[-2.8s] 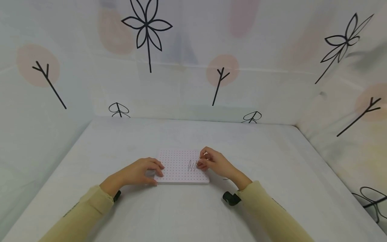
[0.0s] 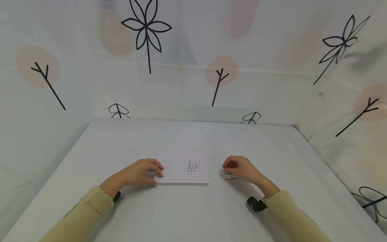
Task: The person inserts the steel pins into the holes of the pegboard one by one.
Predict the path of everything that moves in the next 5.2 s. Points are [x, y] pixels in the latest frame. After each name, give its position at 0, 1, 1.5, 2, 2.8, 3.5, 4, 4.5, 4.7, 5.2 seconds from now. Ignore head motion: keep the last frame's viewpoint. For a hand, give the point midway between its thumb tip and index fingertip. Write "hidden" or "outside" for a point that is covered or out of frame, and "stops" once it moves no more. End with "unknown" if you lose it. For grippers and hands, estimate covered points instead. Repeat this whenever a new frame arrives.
thin steel pin: [225, 173] [230, 173] [230, 173] [228, 168] [219, 166] [210, 166] [202, 166] [199, 167] stops
right hand: [230, 171] [235, 175] [235, 174] [234, 169] [224, 166] [216, 165] [210, 166] [207, 167] [206, 168] [204, 169]

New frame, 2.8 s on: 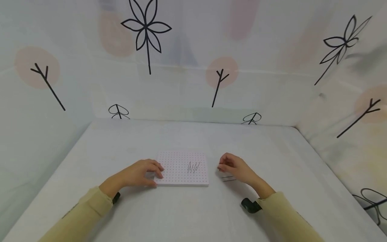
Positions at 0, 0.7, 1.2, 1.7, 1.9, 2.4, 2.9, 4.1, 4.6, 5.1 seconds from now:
thin steel pin: [219, 167] [210, 167] [202, 167] [199, 168] stops
right hand: [224, 167] [216, 166] [210, 167] [207, 168] [206, 169] [204, 171] [205, 172] [221, 174] [228, 174] [233, 177]

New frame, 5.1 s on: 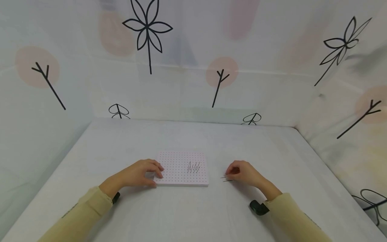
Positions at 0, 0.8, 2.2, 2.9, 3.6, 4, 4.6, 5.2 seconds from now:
thin steel pin: [225, 177] [226, 178] [217, 167] [208, 166] [201, 166] stops
right hand: [233, 177] [231, 179] [222, 167] [214, 165] [209, 165] [207, 166] [206, 168] [212, 172]

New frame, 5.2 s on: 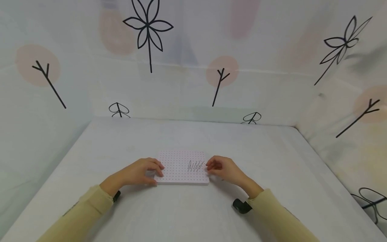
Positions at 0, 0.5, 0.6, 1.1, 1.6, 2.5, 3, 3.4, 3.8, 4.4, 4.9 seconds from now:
thin steel pin: [227, 179] [227, 179] [227, 179] [227, 179] [227, 179] [225, 175] [223, 169] [219, 167] [214, 168] [208, 167] [203, 166]
right hand: [213, 171] [222, 173] [223, 174] [231, 178] [232, 181] [231, 177] [228, 172] [225, 169] [221, 168] [215, 166] [210, 166]

